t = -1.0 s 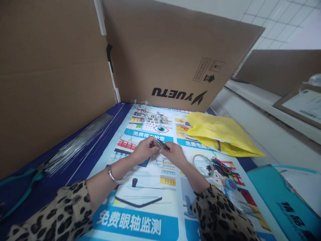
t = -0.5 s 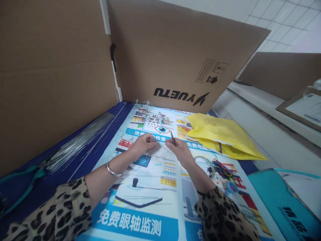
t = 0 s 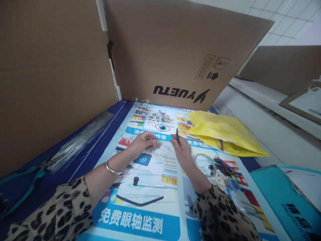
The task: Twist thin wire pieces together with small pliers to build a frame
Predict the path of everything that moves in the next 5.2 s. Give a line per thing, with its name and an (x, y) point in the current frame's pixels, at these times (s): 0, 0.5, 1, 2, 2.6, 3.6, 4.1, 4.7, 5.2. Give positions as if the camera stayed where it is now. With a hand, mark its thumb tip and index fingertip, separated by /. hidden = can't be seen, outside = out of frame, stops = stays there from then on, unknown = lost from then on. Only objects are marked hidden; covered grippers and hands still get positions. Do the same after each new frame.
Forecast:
small yellow-handled pliers: (178, 137) (172, 139) (165, 144) (162, 146) stops
left hand: (157, 141)/(154, 140) (157, 139)/(155, 139) (155, 137)/(154, 139) (155, 142)/(157, 143) (152, 143)/(152, 145) stops
right hand: (172, 139)/(172, 135) (169, 142)/(169, 138) (163, 147)/(165, 144) (161, 151)/(166, 148) stops

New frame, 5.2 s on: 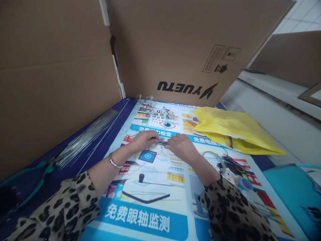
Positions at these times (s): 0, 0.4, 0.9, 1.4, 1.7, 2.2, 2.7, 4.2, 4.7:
left hand: (156, 140)/(158, 142) (157, 141)/(159, 143) (156, 140)/(158, 142) (156, 140)/(157, 142) (156, 140)/(156, 142) (156, 140)/(157, 142) (157, 140)/(157, 142) (155, 136)/(157, 136) (153, 137)/(156, 139)

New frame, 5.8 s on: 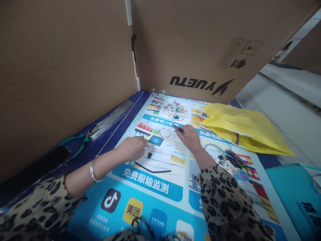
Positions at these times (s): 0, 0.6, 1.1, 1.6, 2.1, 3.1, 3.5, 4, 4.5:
small yellow-handled pliers: (179, 129) (167, 138) (165, 140) (182, 115) (177, 111) (174, 116) (173, 115) (176, 114) (179, 113)
short thin wire piece: hidden (146, 143) (154, 138) (173, 108) (170, 105) (169, 112) stops
left hand: (143, 149)/(144, 146) (142, 147)/(142, 147) (148, 146)/(152, 145) (169, 115)/(171, 117) (169, 112)/(169, 114) (167, 117)/(168, 119) (167, 116)/(168, 118) (165, 116)/(166, 117) (167, 113)/(168, 115)
right hand: (176, 132)/(179, 129) (165, 141)/(164, 139) (163, 142)/(162, 142) (180, 117)/(181, 121) (175, 115)/(176, 118) (175, 118)/(174, 119) (175, 118)/(173, 118) (174, 118)/(173, 119) (172, 116)/(173, 115)

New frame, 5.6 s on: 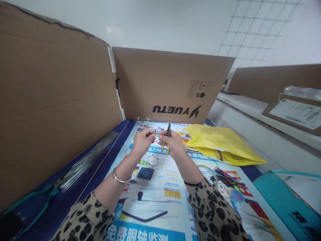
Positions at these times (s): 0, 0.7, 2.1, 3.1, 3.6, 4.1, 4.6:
small yellow-handled pliers: (169, 133) (168, 134) (165, 138) (173, 142) (165, 149) stops
short thin wire piece: (157, 135) (157, 135) (159, 139) (151, 137) (153, 141) (155, 143) (156, 145)
left hand: (157, 134)/(156, 135) (157, 135)/(155, 136) (158, 139)/(160, 142) (150, 135)/(150, 137) (153, 137)/(152, 140) (155, 141)/(155, 142) (156, 143)/(156, 144)
right hand: (159, 136)/(162, 134) (158, 137)/(162, 135) (158, 142)/(160, 140) (167, 142)/(168, 146) (165, 150)/(166, 149) stops

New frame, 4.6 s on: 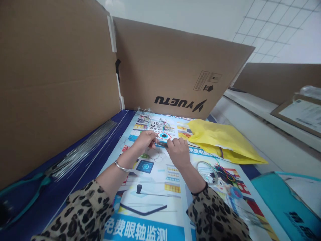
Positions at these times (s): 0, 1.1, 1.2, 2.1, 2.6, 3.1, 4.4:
right hand: (168, 145)/(169, 144) (168, 146)/(168, 146) (168, 146)/(168, 146) (163, 148)/(165, 150) (165, 146)/(168, 148) (168, 144)/(170, 144) (168, 146)/(168, 147)

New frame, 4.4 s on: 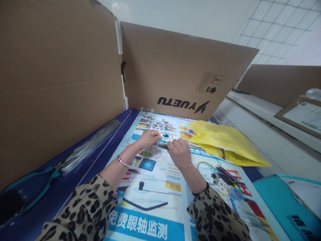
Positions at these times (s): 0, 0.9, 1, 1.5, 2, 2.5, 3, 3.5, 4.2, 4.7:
small yellow-handled pliers: (165, 147) (164, 148) (164, 148) (165, 150) (166, 148) (169, 145) (169, 146) (171, 145) (171, 146) (170, 147)
right hand: (170, 146)/(170, 147) (167, 149)/(168, 148) (168, 149)/(168, 149) (165, 153)/(168, 153) (164, 149)/(168, 151) (168, 146)/(171, 149) (167, 147)/(170, 149) (168, 144)/(171, 149) (168, 146)/(171, 149) (171, 148)/(173, 150)

